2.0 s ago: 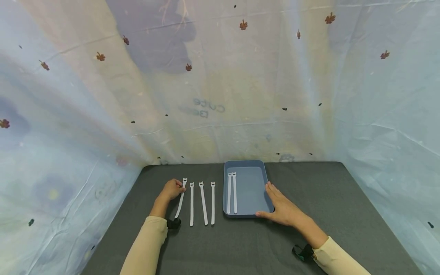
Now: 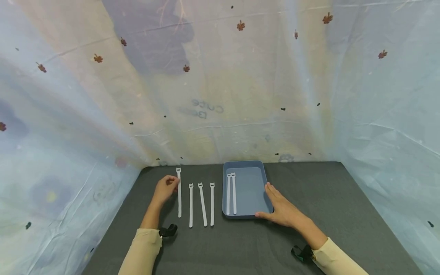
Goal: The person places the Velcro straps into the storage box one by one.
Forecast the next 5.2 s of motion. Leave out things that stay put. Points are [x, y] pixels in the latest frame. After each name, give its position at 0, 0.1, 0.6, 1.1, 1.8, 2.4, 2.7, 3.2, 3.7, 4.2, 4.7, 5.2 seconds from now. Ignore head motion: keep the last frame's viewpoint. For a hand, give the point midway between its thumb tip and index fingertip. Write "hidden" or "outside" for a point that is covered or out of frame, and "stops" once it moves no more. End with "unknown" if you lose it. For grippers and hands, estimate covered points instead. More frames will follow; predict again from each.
white Velcro strap: [179, 192] [180, 192] [186, 187] [200, 185] [222, 183] [235, 186] [238, 187] [245, 188] [248, 190] [256, 190] [259, 190] [260, 188]
left hand: [175, 181] [175, 180] [181, 173] [195, 172] [217, 171] [229, 173] [233, 174] [240, 174] [244, 178] [251, 181] [254, 181] [255, 180]

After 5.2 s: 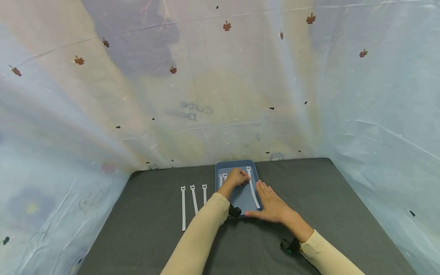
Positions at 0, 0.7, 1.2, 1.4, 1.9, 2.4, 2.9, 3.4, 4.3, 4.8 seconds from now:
left hand: [247, 180] [246, 181] [244, 181] [243, 180] [229, 177] [210, 178] [197, 181] [187, 187] [179, 195] [179, 195]

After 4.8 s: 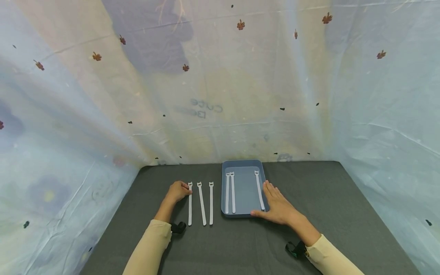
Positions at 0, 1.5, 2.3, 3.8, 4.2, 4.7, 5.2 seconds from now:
white Velcro strap: [190, 204] [189, 202] [189, 201] [216, 180] [229, 181] [238, 182] [243, 185]
left hand: [186, 192] [187, 191] [185, 189] [207, 165] [220, 165] [231, 168] [237, 171]

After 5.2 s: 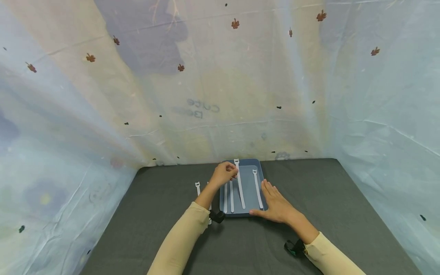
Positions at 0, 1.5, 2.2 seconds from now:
white Velcro strap: [240, 184] [250, 190] [251, 192]
left hand: [235, 170] [246, 181] [245, 181]

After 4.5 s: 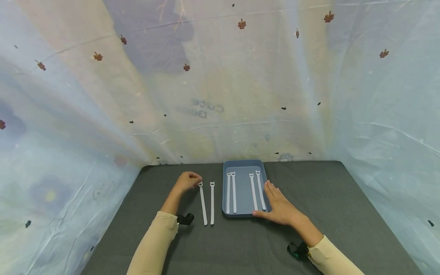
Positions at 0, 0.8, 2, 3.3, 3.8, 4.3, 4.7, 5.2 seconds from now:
white Velcro strap: [203, 203] [203, 203] [203, 203] [202, 201] [204, 196] [204, 191] [207, 187] [219, 183]
left hand: [198, 180] [195, 187] [196, 190] [195, 186] [197, 181] [196, 174] [199, 170] [212, 166]

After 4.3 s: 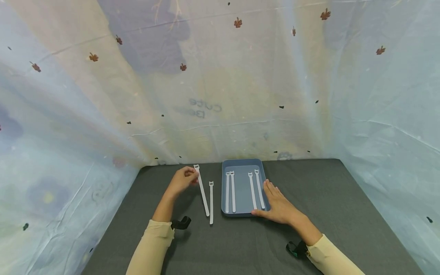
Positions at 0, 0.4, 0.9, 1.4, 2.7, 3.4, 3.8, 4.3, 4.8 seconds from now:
white Velcro strap: [203, 191] [205, 187] [218, 183] [227, 181] [243, 188] [246, 190] stops
left hand: [194, 174] [198, 170] [210, 166] [221, 164] [239, 172] [242, 176] [241, 178] stops

